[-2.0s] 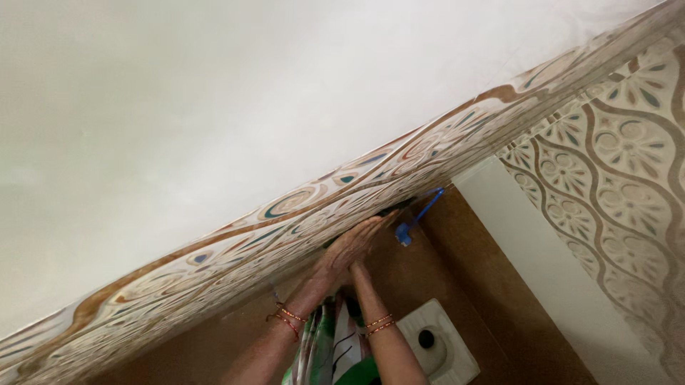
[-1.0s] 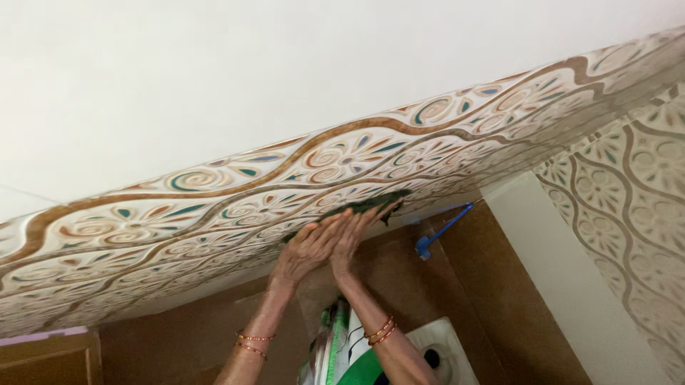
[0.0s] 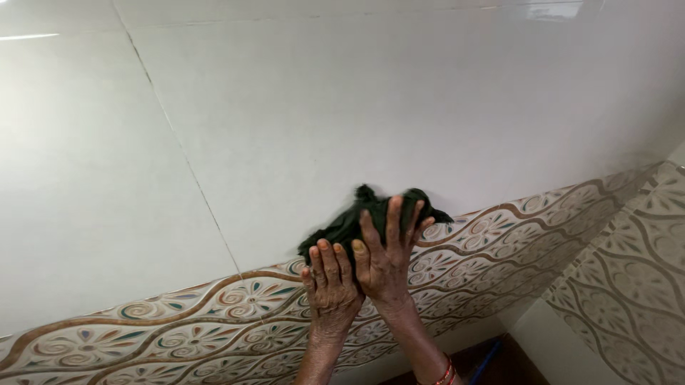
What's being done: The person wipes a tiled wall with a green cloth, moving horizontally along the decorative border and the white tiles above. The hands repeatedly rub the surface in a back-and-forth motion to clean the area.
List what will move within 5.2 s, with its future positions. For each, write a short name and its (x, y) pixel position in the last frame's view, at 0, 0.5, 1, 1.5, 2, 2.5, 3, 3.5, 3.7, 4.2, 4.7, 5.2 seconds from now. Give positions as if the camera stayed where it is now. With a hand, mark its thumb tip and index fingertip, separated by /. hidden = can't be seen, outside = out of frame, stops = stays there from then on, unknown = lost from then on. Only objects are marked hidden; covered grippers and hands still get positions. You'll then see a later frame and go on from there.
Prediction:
dark green cloth: (369, 222) (385, 197) (416, 193) (466, 126) (461, 198) (547, 80) (607, 115) (497, 255) (443, 298) (506, 253) (479, 301) (449, 294)
left hand: (351, 267)/(336, 244) (358, 228)/(365, 199) (411, 211)/(422, 183) (456, 152)/(462, 115) (447, 222)/(462, 190) (510, 136)/(528, 81) (565, 162)/(602, 112) (471, 287)/(492, 262) (418, 325)/(433, 303) (480, 288)/(500, 259) (456, 336)/(474, 312) (426, 325)/(433, 305)
right hand: (355, 239)/(362, 211) (373, 218)/(377, 192) (420, 206)/(445, 175) (460, 139)/(484, 97) (459, 205)/(480, 177) (526, 105)/(544, 53) (574, 135)/(625, 95) (485, 279)/(513, 251) (423, 304)/(443, 287) (479, 273)/(516, 250) (454, 317)/(490, 301) (439, 304)/(452, 284)

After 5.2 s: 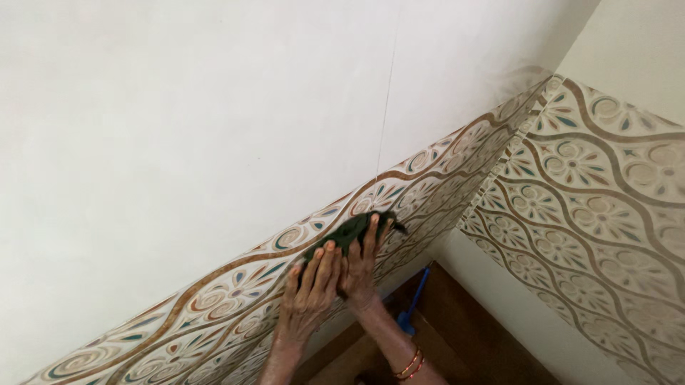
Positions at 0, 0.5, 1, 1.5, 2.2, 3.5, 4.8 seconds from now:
dark green cloth: (351, 234) (416, 183) (394, 236) (353, 244) (415, 204) (343, 297) (230, 212)
left hand: (333, 268)/(337, 248) (397, 217)/(411, 185) (375, 266)/(392, 241) (337, 278)/(342, 257) (397, 234)/(416, 206) (345, 312)/(363, 289) (214, 248)/(200, 227)
right hand: (341, 247)/(351, 225) (392, 204)/(421, 179) (373, 251)/(401, 237) (340, 258)/(360, 238) (391, 219)/(418, 203) (343, 301)/(357, 289) (216, 237)/(222, 204)

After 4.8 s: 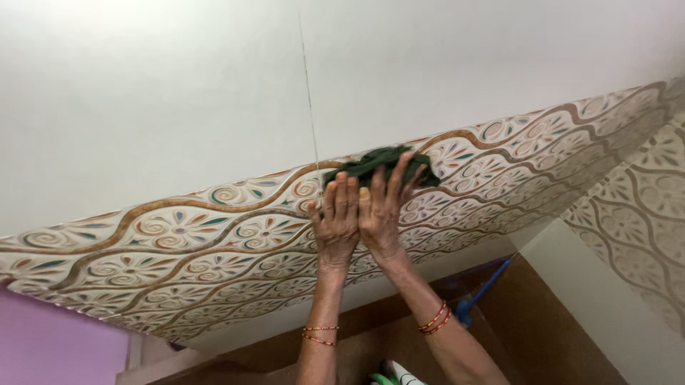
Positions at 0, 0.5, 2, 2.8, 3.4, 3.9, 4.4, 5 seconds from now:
dark green cloth: (380, 171) (364, 158) (445, 180) (514, 153) (542, 112) (539, 173) (507, 150) (544, 172)
left hand: (354, 201)/(352, 179) (362, 188)/(333, 175) (423, 210)/(430, 189) (480, 191)/(500, 165) (499, 154)/(527, 121) (503, 212)/(521, 187) (458, 193)/(478, 167) (508, 209)/(535, 181)
right hand: (366, 190)/(381, 161) (352, 181)/(351, 154) (444, 195)/(461, 170) (517, 172)/(537, 144) (537, 132)/(559, 93) (540, 195)/(569, 171) (494, 169)/(518, 134) (531, 194)/(557, 169)

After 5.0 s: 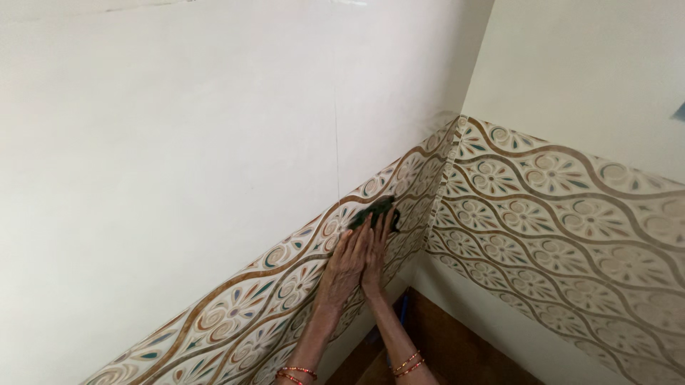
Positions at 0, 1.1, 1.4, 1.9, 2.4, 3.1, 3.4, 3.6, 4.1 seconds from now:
dark green cloth: (372, 216) (396, 161) (407, 140) (426, 145) (429, 193) (386, 264) (355, 277) (367, 265) (388, 260)
left hand: (361, 253)/(369, 225) (380, 195)/(388, 163) (395, 182)/(400, 146) (416, 187)/(421, 156) (415, 239)/(424, 210) (372, 303)/(380, 280) (346, 312)/(344, 291) (354, 297)/(359, 275) (376, 293)/(382, 272)
right hand: (370, 236)/(381, 211) (389, 179)/(397, 146) (404, 160)/(409, 126) (424, 167)/(435, 135) (417, 213)/(426, 190) (379, 277)/(386, 260) (351, 287)/(355, 269) (369, 272)/(382, 251) (383, 274)/(395, 256)

